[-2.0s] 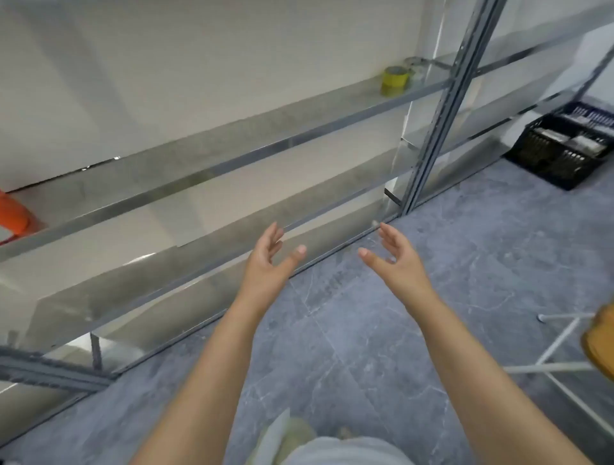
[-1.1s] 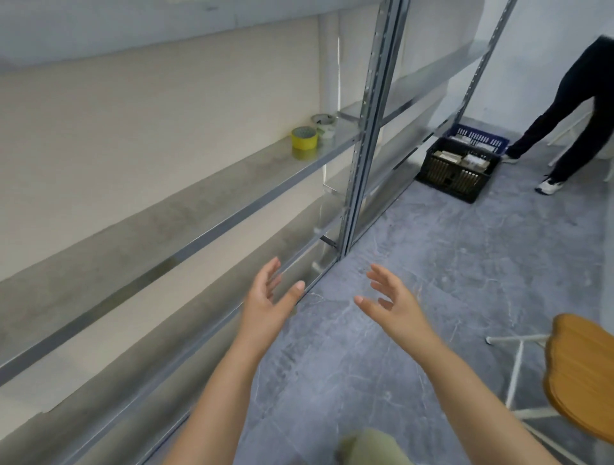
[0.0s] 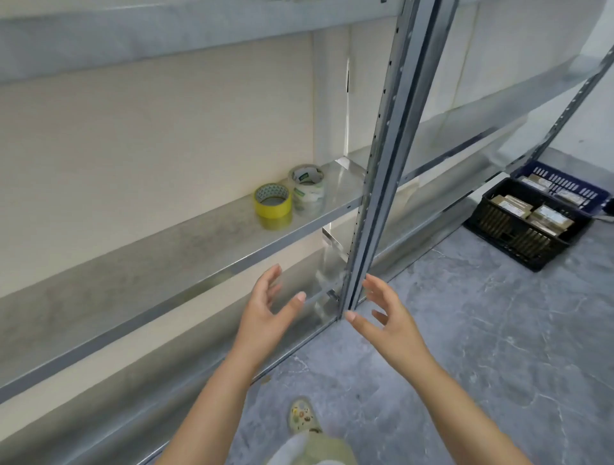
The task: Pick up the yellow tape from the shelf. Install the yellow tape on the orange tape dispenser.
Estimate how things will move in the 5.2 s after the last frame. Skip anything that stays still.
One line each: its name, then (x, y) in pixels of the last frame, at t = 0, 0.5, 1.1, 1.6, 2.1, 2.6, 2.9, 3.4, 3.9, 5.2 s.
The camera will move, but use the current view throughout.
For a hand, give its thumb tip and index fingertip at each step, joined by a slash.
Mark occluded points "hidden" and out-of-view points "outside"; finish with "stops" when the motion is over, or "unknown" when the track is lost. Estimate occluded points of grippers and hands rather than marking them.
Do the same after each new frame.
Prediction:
yellow tape roll: (272, 200) (272, 200) (273, 198) (268, 197) (228, 227) (173, 294) (111, 345) outside outside outside
left hand: (301, 295)/(281, 264) (287, 223)/(262, 205) (286, 202)/(244, 204) (281, 206)/(253, 200) (247, 233)/(208, 243) (200, 292)/(152, 318) (144, 344)/(88, 376) outside outside outside
right hand: (344, 313)/(362, 274) (312, 219)/(322, 194) (292, 212)/(289, 198) (287, 211)/(275, 195) (252, 241)/(233, 216) (200, 305)/(170, 273) (143, 356)/(109, 321) outside outside outside

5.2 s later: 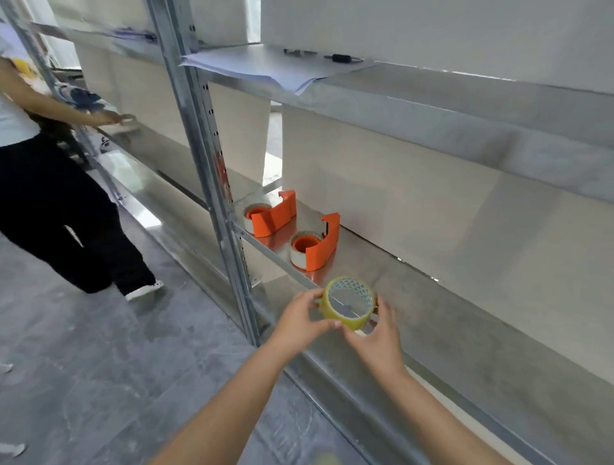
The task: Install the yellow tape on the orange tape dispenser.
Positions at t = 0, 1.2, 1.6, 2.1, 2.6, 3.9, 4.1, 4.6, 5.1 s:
yellow tape roll: (348, 302) (334, 261) (334, 261) (334, 261) (334, 261) (332, 255) (320, 226) (290, 207) (275, 205)
orange tape dispenser: (321, 245) (321, 245) (324, 236) (314, 216) (322, 226) (311, 219) (305, 205) (305, 185) (298, 189)
thin whitish tape roll: (304, 250) (304, 250) (305, 242) (289, 219) (294, 219) (345, 220) stops
left hand: (342, 323)/(331, 289) (296, 250)/(294, 226) (302, 241)/(301, 237) (289, 219)/(298, 218) (288, 219)/(299, 218) (295, 218)/(304, 217) (290, 211)/(297, 211) (279, 203)/(293, 205) (284, 218)/(293, 208)
right hand: (333, 326)/(369, 292) (292, 251)/(315, 230) (312, 253)/(311, 250) (300, 234)/(306, 222) (295, 235)/(297, 233) (332, 275)/(329, 272) (325, 244)/(326, 239) (287, 227)/(303, 213) (281, 209)/(291, 191)

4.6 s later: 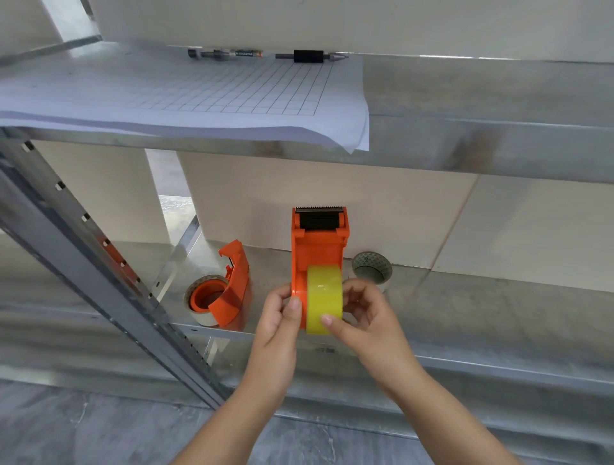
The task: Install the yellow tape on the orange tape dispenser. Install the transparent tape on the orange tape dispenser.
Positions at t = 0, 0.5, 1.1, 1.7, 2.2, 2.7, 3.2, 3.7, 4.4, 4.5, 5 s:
yellow tape roll: (324, 299) (313, 312) (317, 335) (313, 354) (293, 342) (315, 312) (316, 307) (304, 307) stops
orange tape dispenser: (319, 254) (327, 270) (332, 291) (338, 306) (325, 315) (329, 290) (328, 288) (322, 289) stops
thin whitish tape roll: (370, 270) (370, 270) (370, 270) (370, 270) (370, 270) (370, 270) (370, 270) (372, 269) (397, 262) (412, 263) (526, 327)
left hand: (297, 297)/(309, 286) (320, 318)/(315, 292) (340, 362)/(318, 319) (325, 380)/(307, 352) (300, 346)/(285, 331) (303, 301)/(309, 306) (296, 298)/(293, 299) (352, 280)/(352, 267) (402, 280)/(375, 260) (416, 283)/(388, 260) (508, 349)/(494, 311)
right hand: (318, 321)/(333, 292) (320, 312)/(315, 277) (344, 264)/(342, 275) (371, 239)/(366, 247) (343, 302)/(319, 308) (346, 299)/(330, 296) (343, 291)/(326, 289) (382, 285)/(390, 276) (385, 289)/(399, 264) (398, 289)/(414, 266) (499, 347)/(535, 332)

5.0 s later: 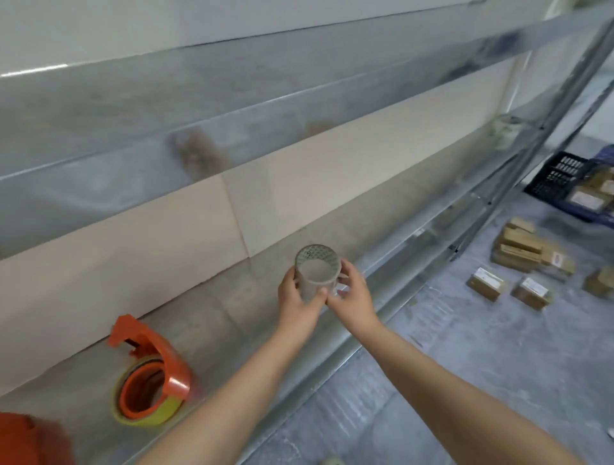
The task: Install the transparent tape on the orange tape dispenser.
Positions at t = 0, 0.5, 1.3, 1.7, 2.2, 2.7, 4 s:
thin whitish tape roll: (318, 269) (428, 264) (544, 226) (557, 183) (593, 159) (572, 142) (515, 122)
left hand: (323, 288)/(301, 265) (414, 275)/(401, 256) (526, 237)/(505, 219) (541, 196)/(524, 178) (576, 173)/(565, 159) (559, 155)/(547, 145) (524, 129)/(513, 122)
right hand: (318, 291)/(332, 261) (412, 281)/(434, 255) (523, 240)/(547, 223) (539, 198)/(563, 185) (574, 174)/(595, 159) (557, 156)/(564, 144) (520, 130)/(519, 117)

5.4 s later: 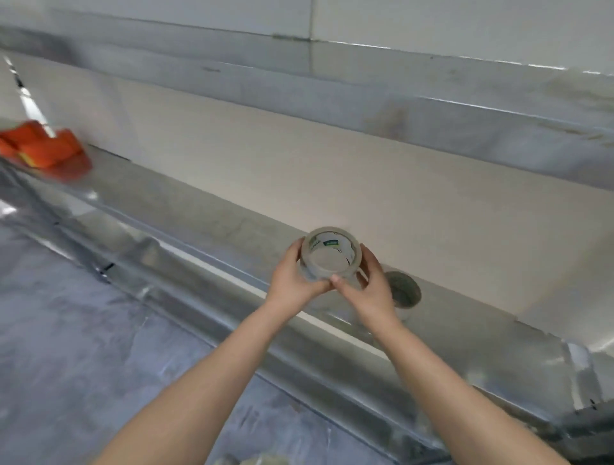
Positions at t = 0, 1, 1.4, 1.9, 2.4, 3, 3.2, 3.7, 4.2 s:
transparent tape roll with green logo: (331, 255) (28, 252) (6, 225) outside outside outside outside (4, 150) (12, 147)
left hand: (339, 283)/(317, 243) (49, 273)/(10, 240) (20, 240)/outside (9, 200)/outside outside outside outside outside/(3, 139) (4, 157)/(7, 135)
right hand: (328, 279)/(348, 245) (37, 274)/(54, 233) (13, 243)/(30, 209) outside/(9, 172) outside outside outside/(6, 150) outside/(23, 149) outside/(28, 147)

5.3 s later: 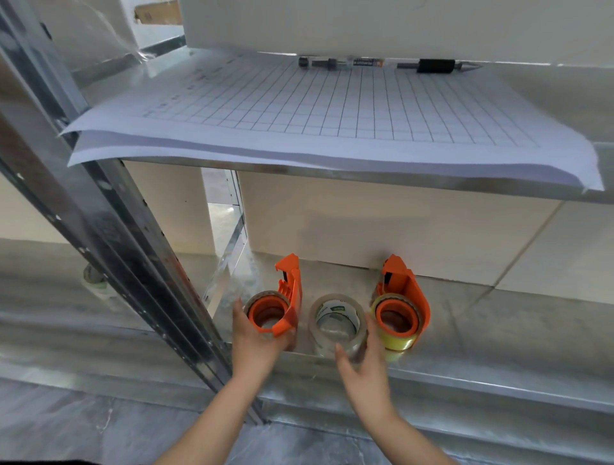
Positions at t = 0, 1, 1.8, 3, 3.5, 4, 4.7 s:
transparent tape roll with green logo: (338, 325) hidden (321, 319) (326, 327) (316, 299) (278, 312) (278, 315)
orange tape dispenser: (282, 298) (316, 277) (292, 267) (259, 291) (254, 318) (253, 283) (248, 265)
thin whitish tape roll: (268, 313) (294, 306) (281, 297) (317, 290) stops
left hand: (298, 326)/(239, 292) (316, 338)/(285, 278) (257, 281)/(283, 280) (212, 286)/(238, 283) (217, 298)/(243, 297) (231, 310)/(266, 298) (321, 359)/(292, 313)
right hand: (334, 344)/(358, 306) (316, 297)/(314, 281) (288, 311)/(296, 316) (318, 336)/(328, 334) (325, 310)/(319, 299) (297, 356)/(296, 338) (345, 303)/(312, 251)

